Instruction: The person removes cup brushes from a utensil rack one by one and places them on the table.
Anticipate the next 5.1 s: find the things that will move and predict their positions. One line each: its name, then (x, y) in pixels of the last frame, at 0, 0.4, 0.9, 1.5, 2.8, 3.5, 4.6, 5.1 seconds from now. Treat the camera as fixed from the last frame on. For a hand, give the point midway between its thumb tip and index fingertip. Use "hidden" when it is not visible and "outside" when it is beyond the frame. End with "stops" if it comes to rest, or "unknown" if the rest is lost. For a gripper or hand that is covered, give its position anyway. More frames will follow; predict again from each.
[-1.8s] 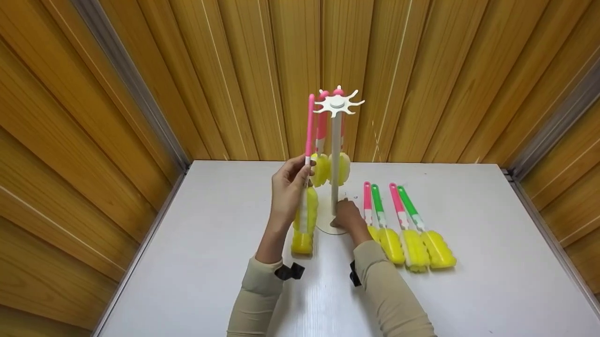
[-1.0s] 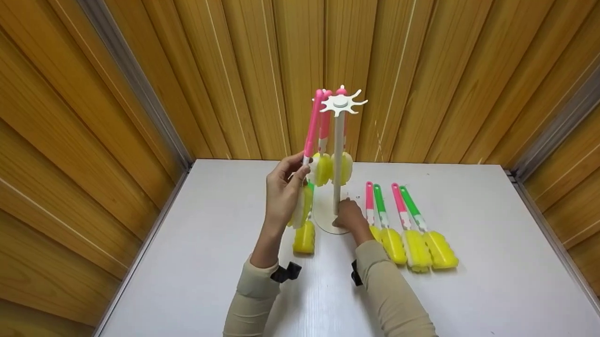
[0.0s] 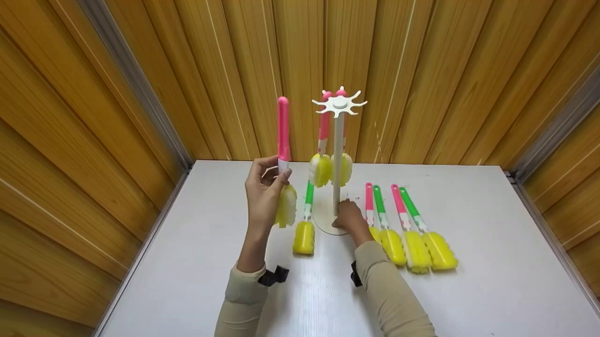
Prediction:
pink-handled yellow sponge cup brush: (283, 166) (277, 166) (274, 171) (275, 184) (272, 197) (275, 199) (284, 204) (288, 209)
left hand: (290, 167) (282, 168) (279, 172) (279, 185) (275, 195) (277, 196) (286, 202) (290, 206)

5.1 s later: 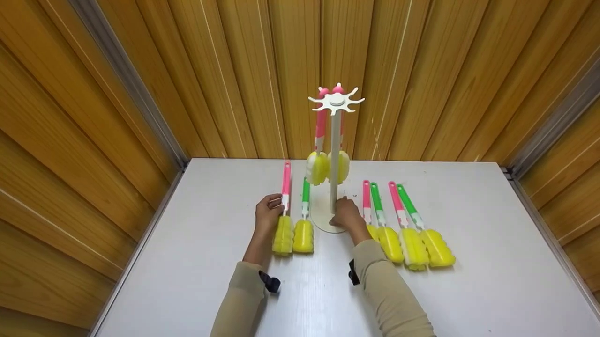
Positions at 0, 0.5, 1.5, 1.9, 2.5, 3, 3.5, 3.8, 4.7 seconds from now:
left hand: (287, 204) (290, 208) (292, 209) (293, 208) (294, 210) (294, 204) (298, 171) (311, 149) (327, 148)

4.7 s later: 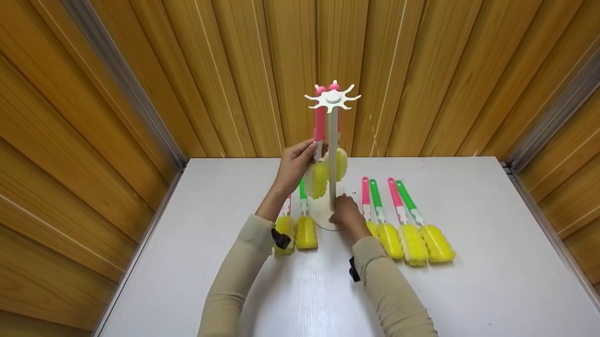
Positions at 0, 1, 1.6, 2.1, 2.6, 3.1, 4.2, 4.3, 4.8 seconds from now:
pink-handled yellow sponge cup brush: (319, 145) (318, 151) (317, 151) (314, 151) (312, 147) (310, 147) (300, 157) (298, 159) (288, 166)
left hand: (325, 146) (324, 151) (323, 152) (320, 151) (318, 147) (316, 145) (305, 155) (304, 157) (295, 165)

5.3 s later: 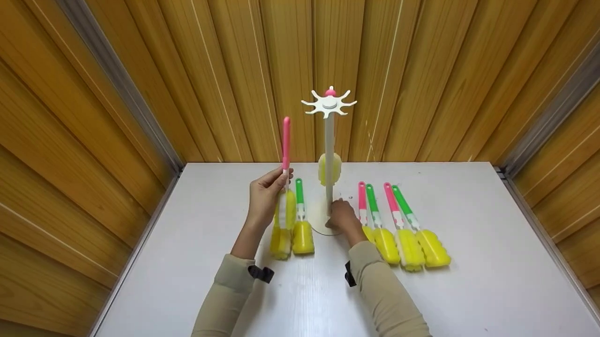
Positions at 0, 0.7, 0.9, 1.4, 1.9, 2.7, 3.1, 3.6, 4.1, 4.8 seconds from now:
pink-handled yellow sponge cup brush: (285, 175) (290, 176) (291, 178) (290, 182) (281, 187) (271, 191) (263, 196) (258, 207) (263, 208) (265, 207)
left hand: (292, 172) (296, 176) (299, 179) (295, 180) (284, 185) (273, 187) (265, 192) (261, 205) (266, 205) (267, 203)

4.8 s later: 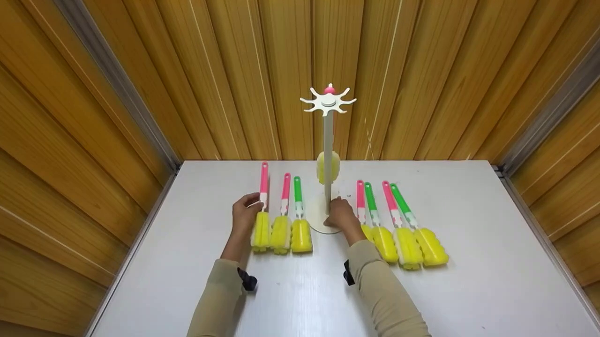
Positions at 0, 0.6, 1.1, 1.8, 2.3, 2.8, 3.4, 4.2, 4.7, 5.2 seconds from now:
left hand: (265, 202) (267, 204) (270, 206) (271, 208) (271, 208) (271, 208) (271, 207) (294, 178) (326, 145) (335, 138)

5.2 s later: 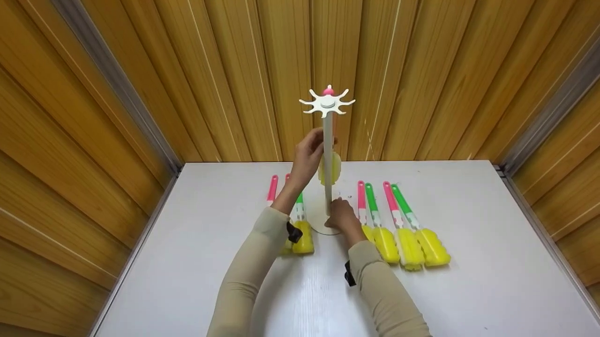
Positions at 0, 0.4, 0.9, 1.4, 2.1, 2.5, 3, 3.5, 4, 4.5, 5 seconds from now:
pink-handled yellow sponge cup brush: (331, 141) (328, 142) (318, 137) (316, 139) (307, 148) (300, 153) (295, 160) (292, 166) (278, 170) (265, 172) (252, 176)
left hand: (335, 139) (333, 138) (325, 134) (325, 136) (315, 145) (308, 150) (302, 157) (299, 162) (285, 166) (271, 166) (255, 170)

